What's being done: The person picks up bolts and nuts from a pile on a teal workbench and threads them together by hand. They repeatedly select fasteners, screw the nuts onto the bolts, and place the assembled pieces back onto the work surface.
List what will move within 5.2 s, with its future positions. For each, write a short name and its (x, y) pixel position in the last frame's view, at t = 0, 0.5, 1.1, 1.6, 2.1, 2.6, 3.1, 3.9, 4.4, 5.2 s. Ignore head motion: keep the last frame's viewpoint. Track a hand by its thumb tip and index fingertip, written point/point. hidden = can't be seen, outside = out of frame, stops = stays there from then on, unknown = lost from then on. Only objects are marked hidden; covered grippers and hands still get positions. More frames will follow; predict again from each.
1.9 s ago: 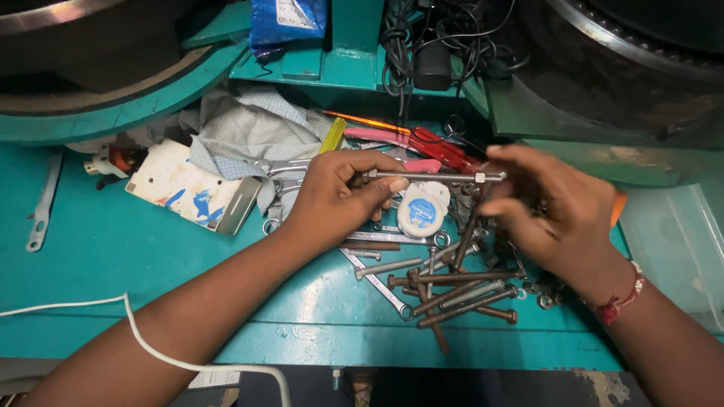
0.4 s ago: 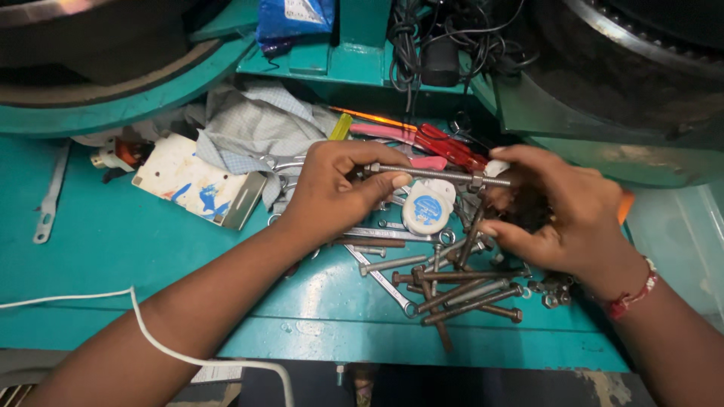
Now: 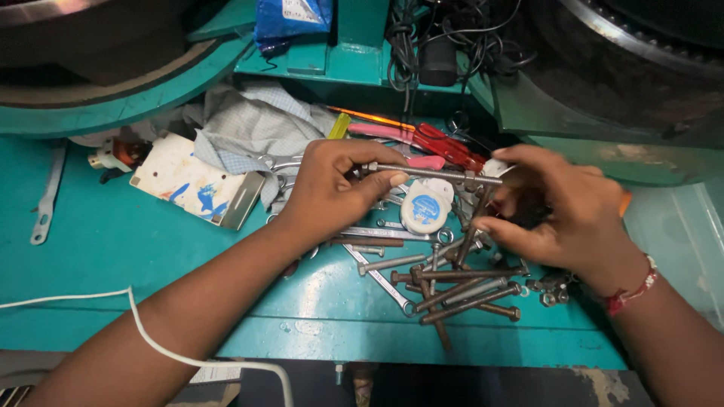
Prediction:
long steel bolt: (433, 174) (432, 189) (433, 184) (432, 183) (433, 186) (436, 190) (436, 188) (439, 189) stops
steel hex nut: (469, 177) (464, 196) (463, 190) (459, 189) (459, 194) stops
right hand: (475, 222)/(500, 148) (470, 248)/(494, 161) (465, 228)/(483, 163) (469, 215)/(504, 161) (458, 255)/(482, 188) (461, 234)/(485, 183) (462, 223)/(487, 181) (467, 221)/(494, 163) (465, 236)/(495, 167) (468, 238)/(484, 168)

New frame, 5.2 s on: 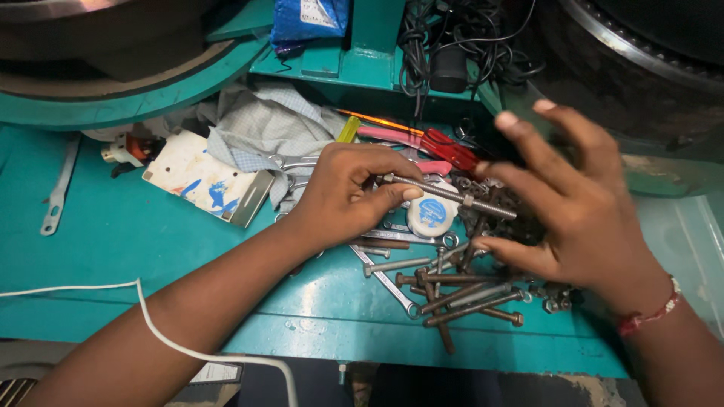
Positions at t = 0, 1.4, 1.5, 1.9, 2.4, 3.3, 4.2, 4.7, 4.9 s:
long steel bolt: (450, 196) (454, 206) (455, 206) (453, 207) (458, 202) (455, 206) (455, 213) stops
steel hex nut: (468, 200) (466, 210) (466, 209) (463, 210) (468, 205) (466, 210) stops
left hand: (413, 194)/(419, 178) (420, 204)/(421, 191) (422, 205)/(421, 191) (421, 205)/(421, 190) (419, 200)/(421, 184) (420, 204)/(420, 190) (423, 209)/(422, 197) (422, 209)/(424, 204) (423, 209)/(427, 202)
right hand: (477, 240)/(495, 171) (483, 280)/(499, 190) (493, 293)/(483, 203) (501, 295)/(482, 207) (485, 238)/(504, 181) (470, 243)/(493, 194) (462, 231)/(473, 216) (465, 225)/(478, 202) (459, 235)/(479, 195)

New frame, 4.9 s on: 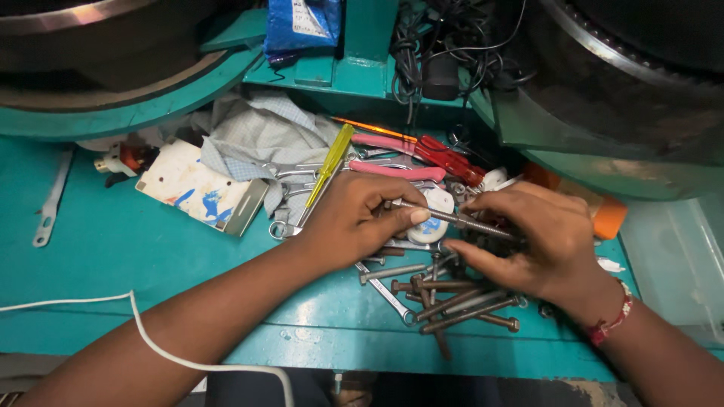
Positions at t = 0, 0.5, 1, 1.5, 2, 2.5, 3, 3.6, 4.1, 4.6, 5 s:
long steel bolt: (455, 219) (458, 223) (455, 216) (436, 178) (432, 182) (429, 185) (427, 176) stops
steel hex nut: (462, 222) (465, 224) (461, 218) (451, 183) (442, 185) (436, 187) (434, 177) stops
left hand: (419, 217)/(423, 210) (422, 223)/(422, 216) (425, 212)/(424, 204) (421, 180)/(415, 175) (410, 179)/(402, 172) (406, 184)/(402, 175) (405, 176)/(399, 169) (405, 179)/(399, 172) (410, 179)/(403, 173) stops
right hand: (455, 242)/(474, 203) (462, 236)/(469, 214) (457, 233)/(470, 210) (431, 197)/(463, 171) (438, 202)/(468, 168) (432, 209)/(457, 154) (433, 189)/(451, 159) (426, 200)/(439, 153) (492, 166)/(452, 143) (431, 197)/(442, 156) (434, 191)/(436, 149)

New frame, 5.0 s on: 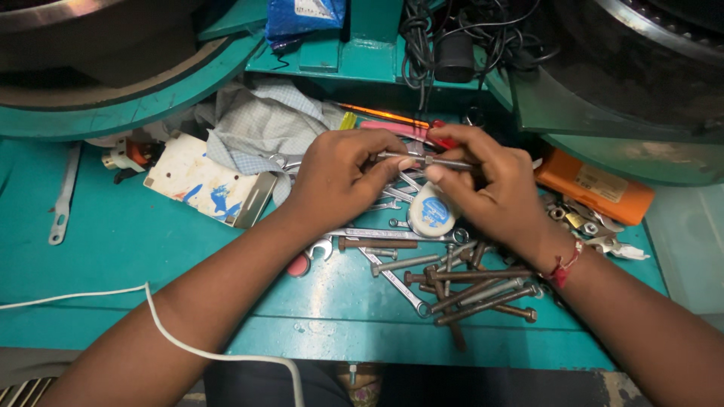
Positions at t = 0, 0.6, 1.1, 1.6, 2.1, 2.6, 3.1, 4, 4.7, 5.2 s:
long steel bolt: (425, 161) (430, 160) (435, 163) (444, 159) (446, 165) (445, 168) (443, 171) (439, 175) stops
steel hex nut: (428, 161) (436, 160) (443, 164) (450, 161) (451, 165) (447, 170) (447, 172) (444, 177) stops
left hand: (407, 165)/(402, 153) (412, 168)/(414, 157) (424, 171)/(445, 152) (398, 146)/(426, 128) (395, 152)/(393, 147) (398, 153)/(395, 148) (400, 160)/(396, 151) (397, 165)/(392, 158) (394, 168)/(387, 160) (394, 169)/(389, 162)
right hand: (430, 173)/(432, 130) (430, 178)/(442, 146) (436, 176)/(446, 148) (454, 170)/(451, 149) (452, 173)/(468, 137) (446, 183)/(460, 149) (437, 185)/(455, 154) (440, 186)/(448, 164) (431, 193)/(446, 159) (429, 191)/(443, 163)

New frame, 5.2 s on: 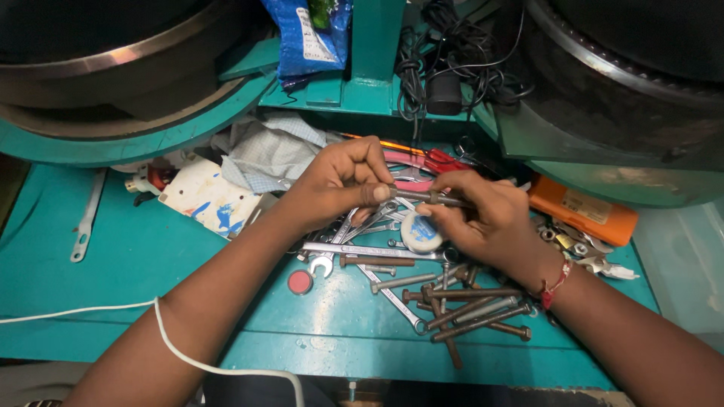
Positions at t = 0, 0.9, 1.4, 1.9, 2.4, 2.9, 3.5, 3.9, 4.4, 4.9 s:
left hand: (387, 192)/(382, 185) (382, 184)/(378, 178) (383, 179)/(380, 171) (381, 179)/(381, 172) (382, 182)/(382, 174) (382, 181)/(381, 176) (382, 182)/(383, 178) (379, 178)/(382, 175) (383, 182)/(384, 179) (381, 184)/(384, 181)
right hand: (421, 211)/(433, 185) (430, 202)/(434, 180) (430, 209)/(441, 168) (427, 213)/(443, 173) (425, 209)/(439, 181) (425, 211)/(436, 183) (426, 217)/(442, 174) (429, 216)/(432, 177) stops

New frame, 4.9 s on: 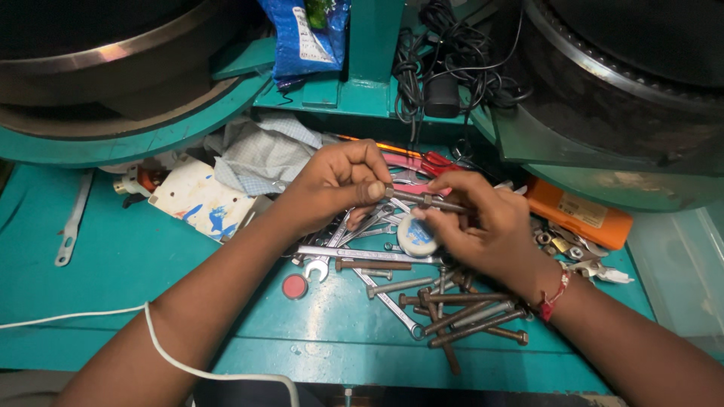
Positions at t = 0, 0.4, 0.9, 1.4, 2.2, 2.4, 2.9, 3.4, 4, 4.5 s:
left hand: (380, 187)/(382, 183) (379, 186)/(382, 182) (380, 188)/(381, 185) (383, 191)/(382, 187) (384, 192)/(383, 185) (385, 193)/(384, 187) (388, 199)/(386, 194) (383, 190)/(380, 186) (386, 194)/(384, 189) (391, 197)/(388, 193)
right hand: (423, 216)/(436, 183) (424, 212)/(438, 179) (424, 212)/(425, 186) (427, 208)/(433, 177) (420, 214)/(441, 180) (424, 207)/(443, 179) (412, 230)/(417, 196) (423, 222)/(433, 179) (414, 227)/(423, 189) (422, 210)/(418, 177)

